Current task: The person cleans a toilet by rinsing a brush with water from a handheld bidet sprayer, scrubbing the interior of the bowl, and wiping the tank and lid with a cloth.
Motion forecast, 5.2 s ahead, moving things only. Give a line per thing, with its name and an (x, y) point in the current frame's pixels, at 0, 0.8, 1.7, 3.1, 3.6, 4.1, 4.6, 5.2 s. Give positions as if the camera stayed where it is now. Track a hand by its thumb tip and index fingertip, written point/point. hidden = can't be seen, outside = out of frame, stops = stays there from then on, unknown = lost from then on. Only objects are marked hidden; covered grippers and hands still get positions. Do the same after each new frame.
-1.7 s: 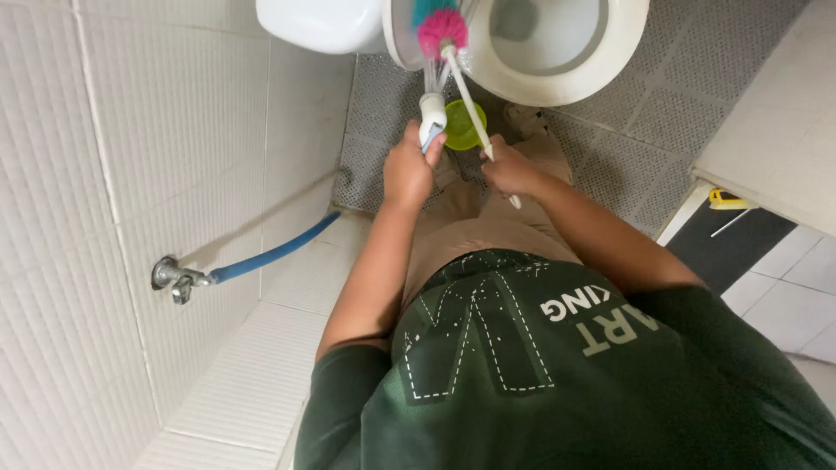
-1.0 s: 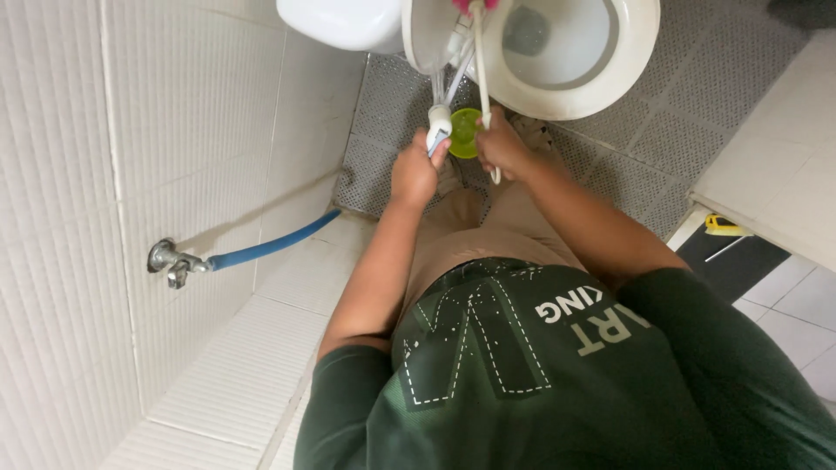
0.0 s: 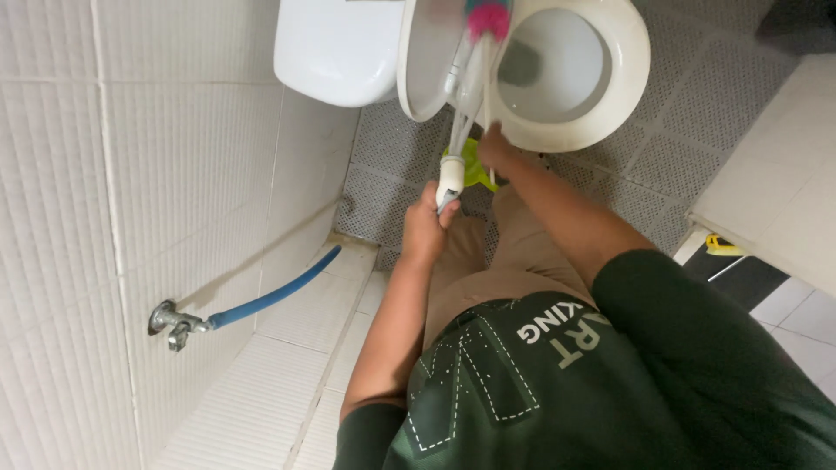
pink and blue toilet brush: (487, 65) (512, 51) (564, 63) (583, 123) (579, 127) (580, 136) (575, 162) (546, 174)
white handheld bidet sprayer: (449, 181) (453, 179) (530, 178) (542, 213) (550, 219) (543, 227) (537, 228) (499, 216)
left hand: (458, 199)/(442, 186) (462, 195)/(447, 179) (535, 201)/(514, 172) (540, 234)/(528, 204) (543, 240)/(539, 210) (540, 245)/(529, 219) (538, 244)/(528, 216) (505, 233)/(481, 218)
right hand: (480, 136)/(490, 129) (504, 94)/(508, 98) (557, 126)/(563, 123) (561, 177)/(574, 172) (562, 178)/(566, 176) (576, 197)/(579, 194) (571, 224)/(573, 224) (547, 231)/(548, 224)

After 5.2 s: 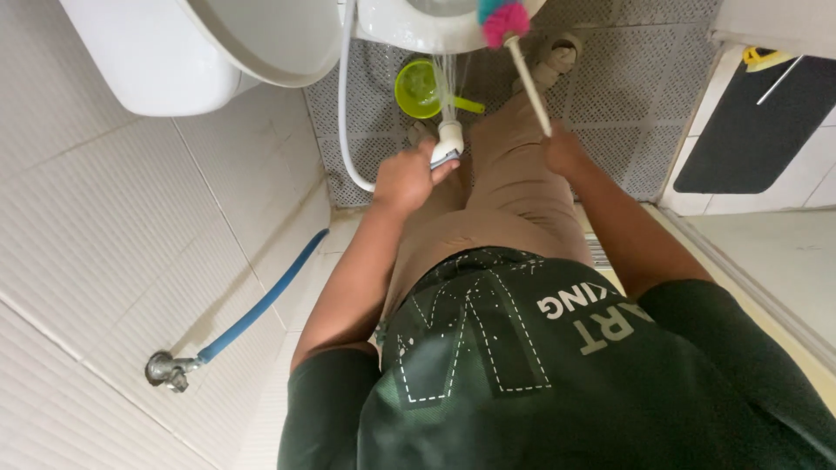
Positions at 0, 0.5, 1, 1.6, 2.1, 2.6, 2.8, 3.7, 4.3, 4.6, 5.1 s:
pink and blue toilet brush: (520, 63) (440, 71) (405, 25) outside outside outside (382, 25) (374, 38) outside (417, 22) (456, 46)
white handheld bidet sprayer: (448, 144) (396, 128) (381, 122) (367, 127) (347, 116) (350, 118) (353, 120) (361, 124) (378, 127) (389, 132) (411, 132)
left hand: (458, 162)/(431, 151) (407, 147)/(378, 136) (391, 138)/(366, 128) (381, 149)/(348, 128) (366, 139)/(329, 120) (366, 137)/(331, 118) (370, 139)/(335, 120) (376, 142)/(343, 120) (394, 149)/(360, 127) (403, 153)/(373, 140) (422, 159)/(395, 140)
right hand: (537, 132)/(539, 123) (483, 130)/(487, 130) (431, 93)/(439, 81) (405, 39)/(414, 32) (394, 54)/(406, 36) (404, 82)/(417, 52) (400, 115)/(411, 82) (391, 123)/(403, 117) (434, 51)/(437, 67) (424, 54)/(427, 54) (482, 101)/(488, 100)

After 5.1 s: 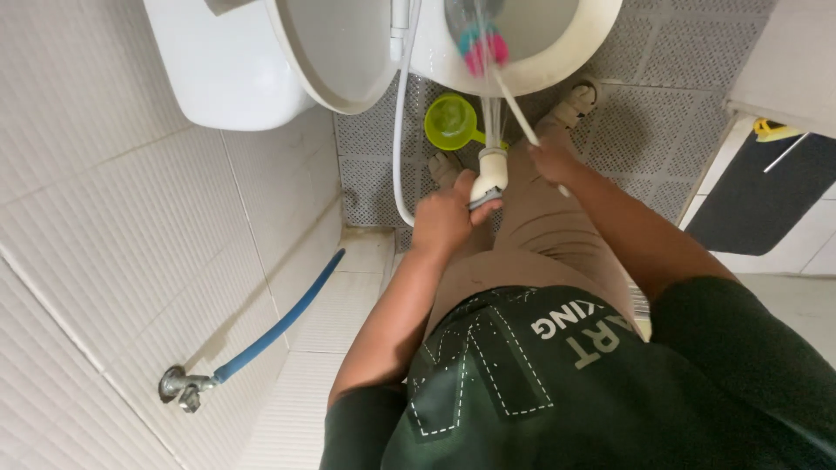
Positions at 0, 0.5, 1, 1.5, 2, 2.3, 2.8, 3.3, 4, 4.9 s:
pink and blue toilet brush: (506, 94) outside outside outside outside outside outside outside outside (480, 120)
white handheld bidet sprayer: (490, 179) (514, 173) (522, 110) outside (220, 91) (222, 88) (218, 121) (352, 105) (408, 156) (392, 118)
white toilet lid: (337, 47) (337, 47) (337, 47) (337, 47) (337, 47) (255, 22) outside outside outside outside
left hand: (499, 204)/(471, 185) (522, 204)/(497, 170) (540, 161)/(525, 110) outside (217, 110)/(196, 93) (217, 111)/(202, 94) (215, 144)/(183, 116) (369, 116)/(336, 101) (402, 150)/(406, 143) (441, 196)/(419, 191)
right hand: (528, 146)/(531, 145) (545, 33)/(556, 24) (606, 56)/(601, 52) outside (566, 5)/outside outside outside (608, 23)/(627, 13) (643, 28)/(653, 14) (566, 138)/(561, 126)

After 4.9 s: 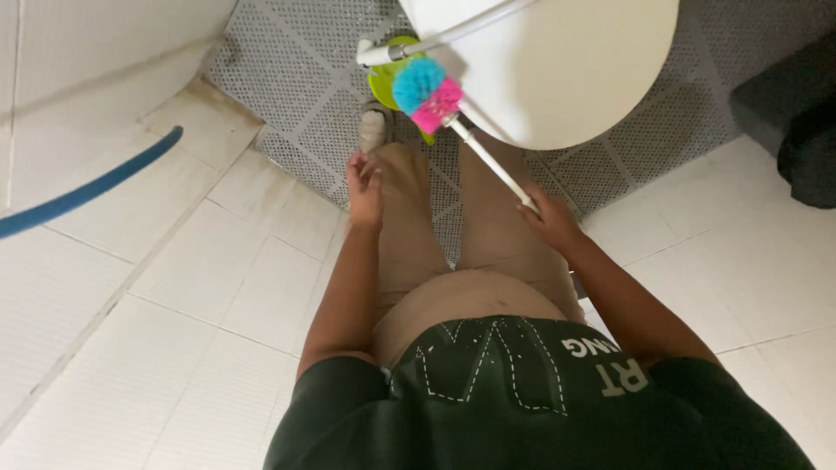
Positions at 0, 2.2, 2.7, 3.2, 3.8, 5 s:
pink and blue toilet brush: (468, 138) (340, 93) stops
left hand: (379, 175)/(361, 154) outside outside outside outside (366, 139)/(368, 118)
right hand: (519, 207)/(520, 194) (685, 25)/(719, 6) (610, 74)/(626, 64) (615, 85)/(630, 76) (593, 67)/(636, 31) (726, 14)/outside

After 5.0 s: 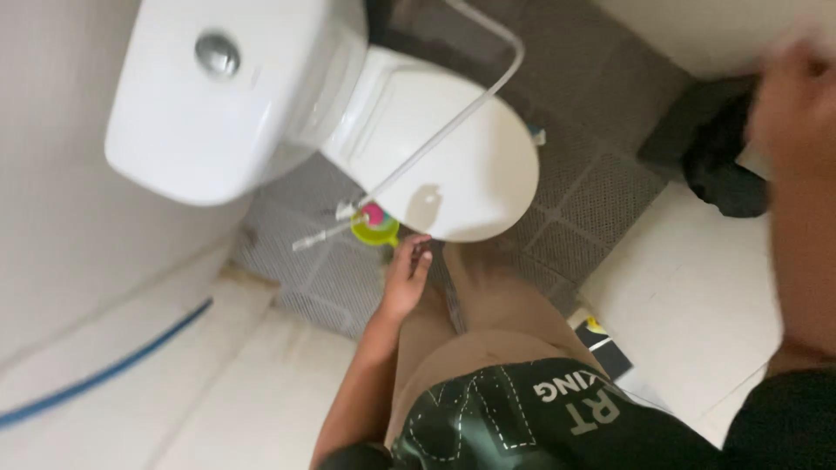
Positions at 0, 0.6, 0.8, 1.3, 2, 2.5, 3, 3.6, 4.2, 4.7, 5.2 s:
pink and blue toilet brush: (342, 227) (342, 227) (342, 227) (345, 275) (351, 275) (352, 272) (356, 274) (309, 143) (270, 23) outside outside
lime green water dipper: (375, 227) (269, 276) (266, 310) stops
left hand: (428, 254)/(425, 237) (323, 372)/(315, 359) (297, 418)/(293, 404) (288, 409)/(285, 397) (293, 393)/(290, 378) (293, 392)/(290, 378) (285, 409)/(281, 394) (201, 420)/(192, 400) (184, 387)/(164, 363) (227, 349)/(194, 324) (209, 330)/(164, 299)
right hand: (696, 104)/(692, 92) (333, 295)/(329, 273) (287, 275)/(293, 269) (354, 305)/(352, 294) (365, 304)/(362, 294) (360, 294)/(356, 287) (393, 317)/(381, 302) (373, 302)/(374, 281) (380, 123)/(390, 110) (380, 86)/(394, 83) (385, 67)/(396, 66)

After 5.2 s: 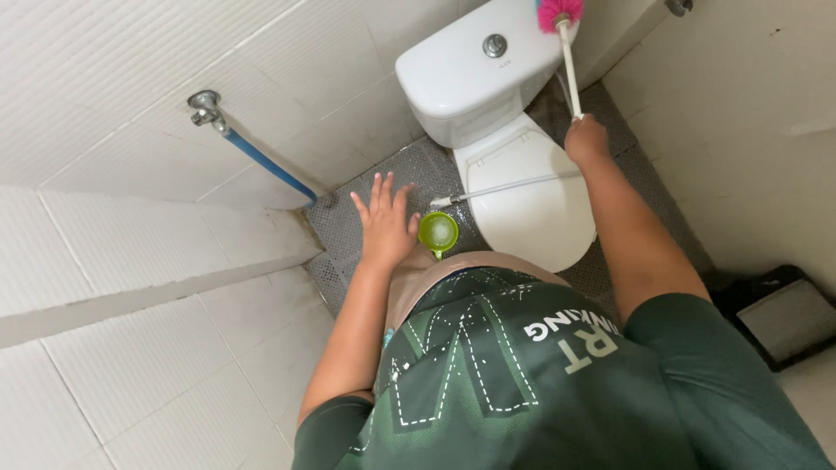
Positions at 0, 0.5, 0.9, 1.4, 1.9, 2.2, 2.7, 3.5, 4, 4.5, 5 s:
pink and blue toilet brush: (567, 52) (525, 76) (528, 74) (491, 98) (563, 41) (495, 79) (588, 40) (595, 53) (584, 45) (490, 86) (488, 101)
left hand: (418, 217)/(411, 186) (396, 214)/(392, 180) (395, 215)/(391, 182) (397, 215)/(394, 183) (397, 218)/(394, 187) (398, 219)/(395, 188) (395, 217)/(393, 187) (400, 217)/(399, 188) (402, 210)/(402, 181) (405, 212)/(404, 184) (411, 216)/(410, 187)
right hand: (568, 123)/(570, 128) (559, 140)/(565, 142) (564, 140)/(571, 143) (555, 144)/(564, 146) (565, 111)/(572, 116) (555, 126)/(564, 129) (582, 105)/(586, 113) (585, 123)/(589, 129) (572, 116)/(575, 123) (539, 140)/(549, 144) (544, 154)/(555, 157)

